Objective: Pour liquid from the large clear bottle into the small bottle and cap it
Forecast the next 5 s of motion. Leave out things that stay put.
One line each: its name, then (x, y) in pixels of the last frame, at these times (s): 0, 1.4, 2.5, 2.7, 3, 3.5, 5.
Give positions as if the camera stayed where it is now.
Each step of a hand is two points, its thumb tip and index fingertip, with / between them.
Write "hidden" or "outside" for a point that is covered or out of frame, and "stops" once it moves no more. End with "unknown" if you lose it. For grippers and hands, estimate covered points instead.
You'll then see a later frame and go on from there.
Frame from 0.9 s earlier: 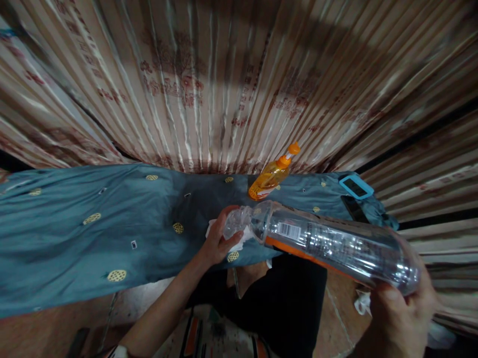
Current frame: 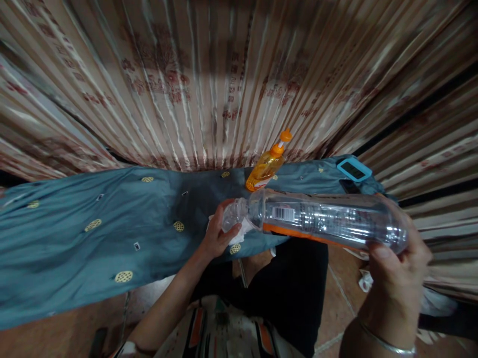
right hand: (364, 240)/(385, 201) (369, 237)/(394, 193) (370, 236)/(397, 193) (370, 236)/(398, 191) (370, 236)/(396, 191) (369, 235)/(395, 191) (372, 233)/(399, 191)

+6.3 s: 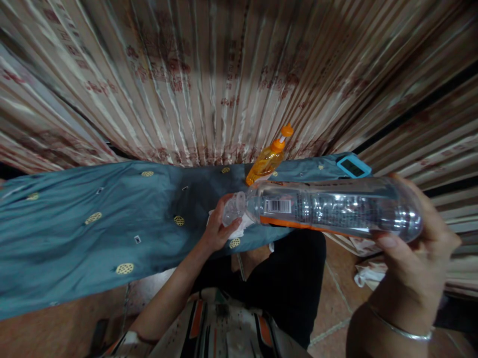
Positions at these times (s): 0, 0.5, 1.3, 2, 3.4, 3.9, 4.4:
right hand: (371, 229)/(403, 184) (370, 226)/(401, 183) (366, 229)/(401, 183) (363, 226)/(401, 183) (364, 226)/(403, 182) (364, 222)/(399, 180) (361, 225)/(398, 182)

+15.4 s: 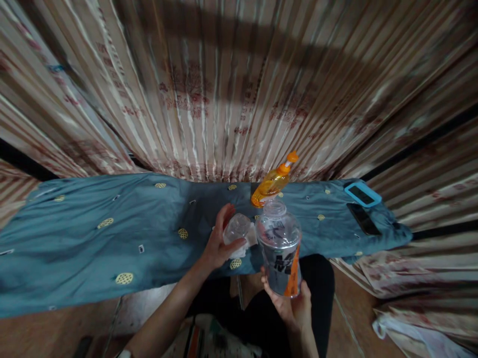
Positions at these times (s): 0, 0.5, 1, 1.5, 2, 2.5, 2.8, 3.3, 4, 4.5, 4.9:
large clear bottle with orange label: (280, 251) (219, 269) (190, 250) (169, 236) (184, 250) (181, 254) (178, 252) (173, 251) (170, 248) (162, 215) (159, 216)
white bottle cap: hidden (282, 240) (282, 240) (281, 239) (206, 271) (199, 255) (174, 257) (142, 258) (141, 249) (158, 199) (151, 197)
left hand: (245, 240)/(230, 206) (205, 297)/(208, 240) unknown
right hand: (301, 278)/(278, 265) (258, 290)/(233, 284) (258, 273)/(257, 262) (281, 233)/(285, 230) (217, 276)/(218, 250) (214, 256)/(209, 238) (201, 261)/(191, 235) (180, 262)/(176, 250) (165, 260)/(175, 237) (205, 208)/(214, 181) (268, 235)/(275, 224)

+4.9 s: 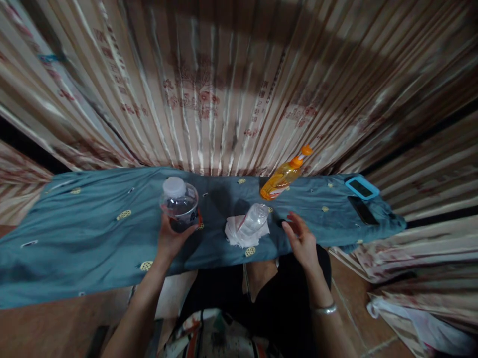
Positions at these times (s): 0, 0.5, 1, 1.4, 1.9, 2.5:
small black cap: (281, 223) (280, 222) (287, 217) (266, 208) (263, 207) (261, 206)
right hand: (283, 223)/(287, 213) (274, 224)/(277, 217) (282, 220)/(284, 214) (269, 215)/(260, 204) (260, 214)/(263, 205) (258, 212)/(264, 210)

